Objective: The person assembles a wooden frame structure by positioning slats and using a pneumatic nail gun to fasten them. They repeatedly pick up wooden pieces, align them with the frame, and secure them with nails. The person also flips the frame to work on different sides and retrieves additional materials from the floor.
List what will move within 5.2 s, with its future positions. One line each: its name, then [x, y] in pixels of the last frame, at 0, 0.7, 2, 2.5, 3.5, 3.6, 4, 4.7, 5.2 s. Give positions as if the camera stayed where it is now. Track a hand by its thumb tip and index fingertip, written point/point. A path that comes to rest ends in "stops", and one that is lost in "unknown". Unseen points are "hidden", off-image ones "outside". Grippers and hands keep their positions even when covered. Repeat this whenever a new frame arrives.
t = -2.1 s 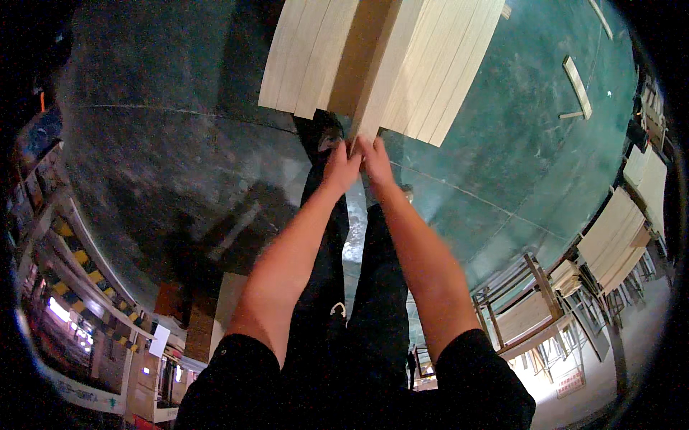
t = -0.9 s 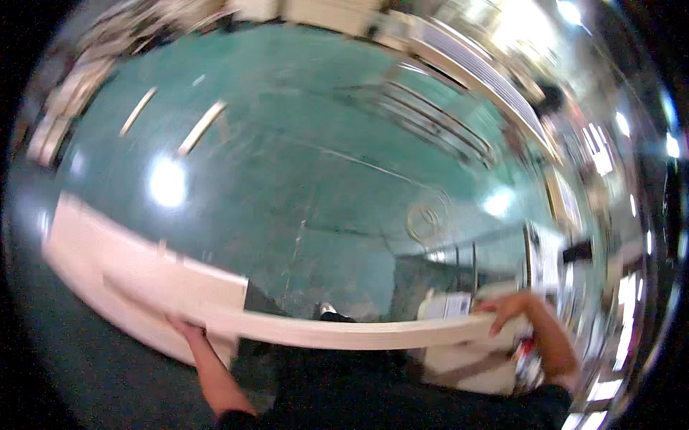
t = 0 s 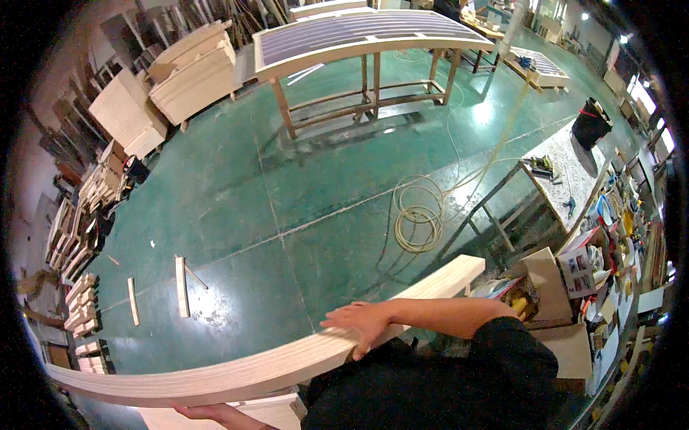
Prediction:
long plywood beam: [258, 378] [278, 141] [387, 11] [415, 20] [425, 24] [427, 23] [432, 19] [390, 7] [381, 10]
long plywood beam: [258, 365] [275, 168] [372, 35] [398, 43] [414, 36] [412, 34] [417, 36] stops
left hand: [175, 405]/[171, 384] [200, 111]/[199, 113] [372, 23]/[366, 26] [401, 30]/[398, 34] [404, 30]/[401, 38] [407, 29]/[404, 36] [411, 18]/[404, 24] [370, 11]/[367, 15] [358, 14]/[356, 18]
right hand: [361, 359]/[325, 323] [349, 134]/[336, 117] [456, 30]/[442, 21] [466, 35]/[456, 31] [459, 31]/[455, 33] [463, 32]/[458, 32] [463, 26]/[458, 25] [431, 17]/[433, 13] [414, 13]/[417, 11]

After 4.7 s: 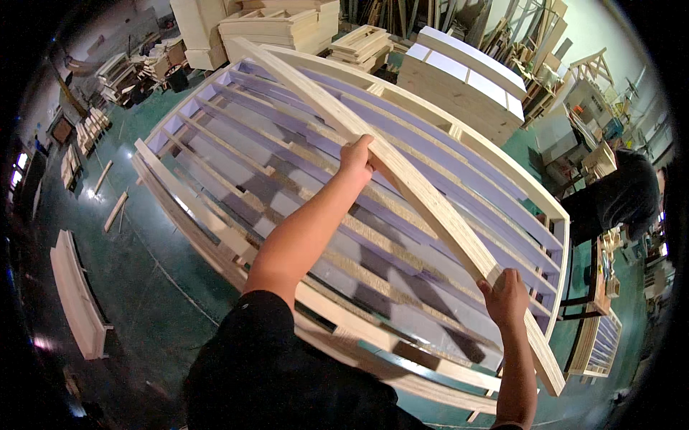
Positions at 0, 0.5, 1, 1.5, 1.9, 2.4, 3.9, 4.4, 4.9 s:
long plywood beam: [404, 177] [419, 161] [441, 140] [426, 113] [418, 111] [423, 90] stops
long plywood beam: [274, 282] [274, 282] [274, 282] [274, 282] [274, 282] [307, 317] [346, 323] [342, 325] [336, 323]
left hand: [374, 136]/[372, 139] [388, 115]/[386, 119] [326, 297]/[325, 288] [328, 336]/[309, 329] [340, 338]/[323, 324] [347, 324]/[339, 312] [250, 289]/[269, 270] stops
right hand: [482, 288]/[505, 284] [483, 225]/[502, 224] [493, 176]/[506, 170] [500, 160]/[504, 155] [506, 159]/[511, 145] [416, 333]/[410, 315] [367, 366]/[383, 345] [370, 361]/[378, 349] [367, 364]/[379, 350]

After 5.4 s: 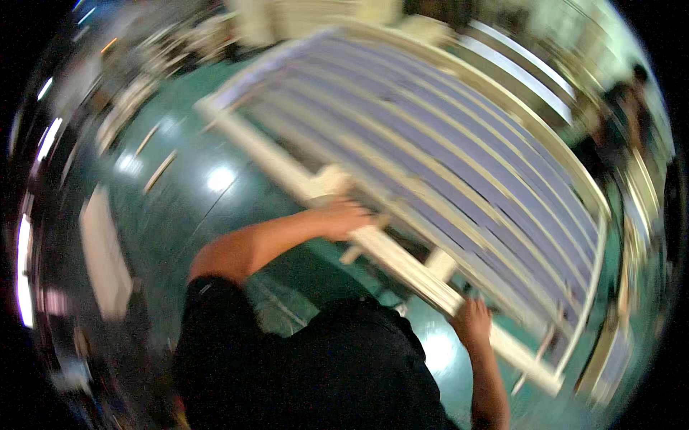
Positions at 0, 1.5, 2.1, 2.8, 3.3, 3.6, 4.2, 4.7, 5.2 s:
long plywood beam: [382, 247] [378, 237] [384, 241] [424, 272] stops
left hand: [351, 237]/[366, 225] [356, 229]/[372, 218] [351, 229]/[370, 216] [339, 222]/[357, 201] [337, 221]/[351, 200] [339, 225]/[355, 204] stops
right hand: [451, 318]/[467, 299] [455, 317]/[469, 297] [455, 316]/[470, 296] [440, 307]/[457, 291] [437, 301]/[453, 286] [438, 304]/[455, 288] stops

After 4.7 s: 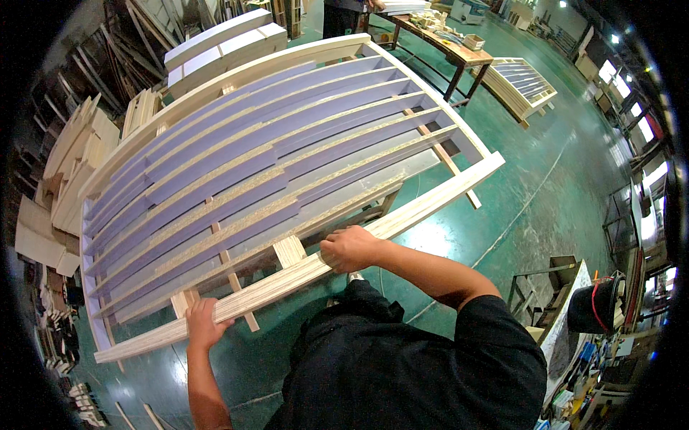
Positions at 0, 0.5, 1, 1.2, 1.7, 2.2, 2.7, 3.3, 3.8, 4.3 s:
long plywood beam: [299, 274] [299, 277] [292, 267] [294, 237] [293, 181] [278, 202] [274, 246] [267, 290] [270, 276] [258, 266]
yellow and black pneumatic nail gun: hidden hidden hidden outside outside outside [472, 407] [331, 346] [306, 383] [309, 428]
left hand: [232, 323]/[217, 303] [232, 323]/[218, 303] [220, 318]/[205, 296] [210, 307]/[193, 281] [201, 306]/[195, 287] [206, 302]/[190, 271] [221, 317]/[205, 291] [241, 326]/[224, 298] [219, 327]/[211, 294] [251, 309]/[243, 282]
right hand: [337, 268]/[331, 249] [339, 268]/[332, 250] [331, 268]/[323, 248] [327, 258]/[321, 239] [463, 402]/[471, 401] outside [469, 403]/[466, 405] [337, 353]/[341, 346] [310, 386]/[316, 379] outside

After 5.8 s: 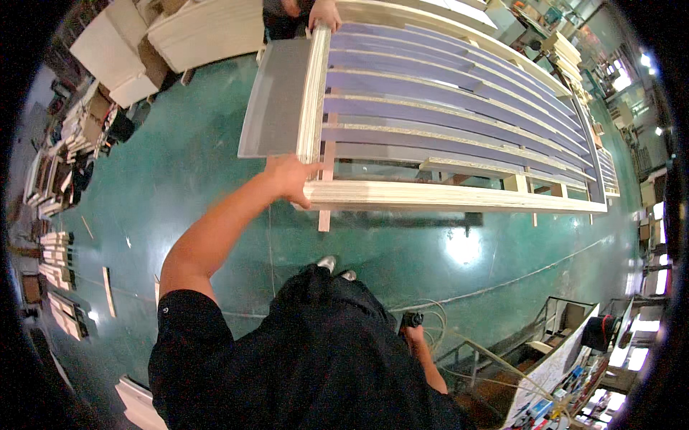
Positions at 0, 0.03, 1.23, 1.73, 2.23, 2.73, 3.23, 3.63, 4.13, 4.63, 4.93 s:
yellow and black pneumatic nail gun: [411, 321] [409, 322] [369, 329] [359, 331] [360, 326] [362, 325] [362, 318] stops
left hand: [304, 210]/[319, 167] [302, 209]/[318, 165] [293, 187]/[325, 181] [293, 186]/[320, 180] [297, 180]/[320, 179] [296, 225]/[307, 216] [247, 257]/[243, 257] [262, 253]/[259, 251] [260, 251]/[256, 250] [289, 193]/[287, 190] [295, 198]/[300, 183]
right hand: [405, 325]/[406, 325] [402, 325]/[404, 325] [362, 331]/[362, 333] [350, 333]/[349, 334] [350, 330]/[353, 331] [353, 329]/[354, 328] [352, 324]/[358, 322] [354, 321]/[356, 321] [353, 318]/[357, 321] [352, 318]/[355, 322] [350, 317]/[355, 317]

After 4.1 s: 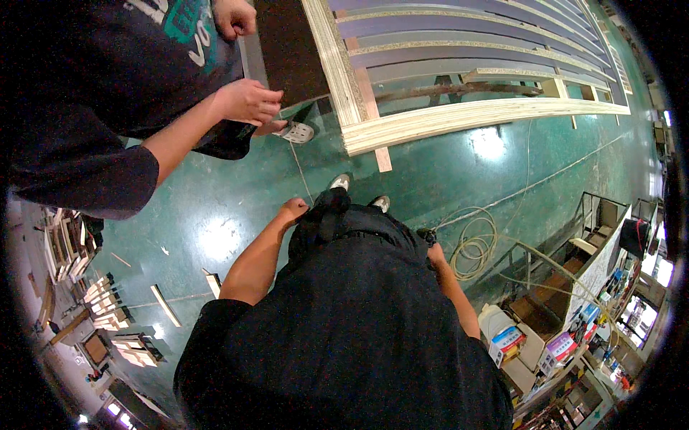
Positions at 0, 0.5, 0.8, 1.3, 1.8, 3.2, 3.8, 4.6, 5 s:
yellow and black pneumatic nail gun: [427, 238] [427, 238] [425, 239] [425, 237] [424, 240] [423, 241] [423, 239] [422, 239] [413, 242]
left hand: [309, 206]/[304, 206] [339, 142]/[334, 139] [350, 147]/[350, 128] [343, 152]/[352, 126] [346, 152]/[353, 123] [347, 159]/[345, 147] [351, 162]/[337, 126] [337, 129]/[331, 114] [343, 105]/[355, 82]
right hand: [418, 245]/[422, 247] [417, 245]/[421, 248] [417, 246]/[420, 243] [418, 245]/[422, 244] [418, 248]/[421, 248] [418, 251]/[423, 252] [417, 247]/[418, 246] [413, 247]/[418, 246] [404, 249]/[406, 251]

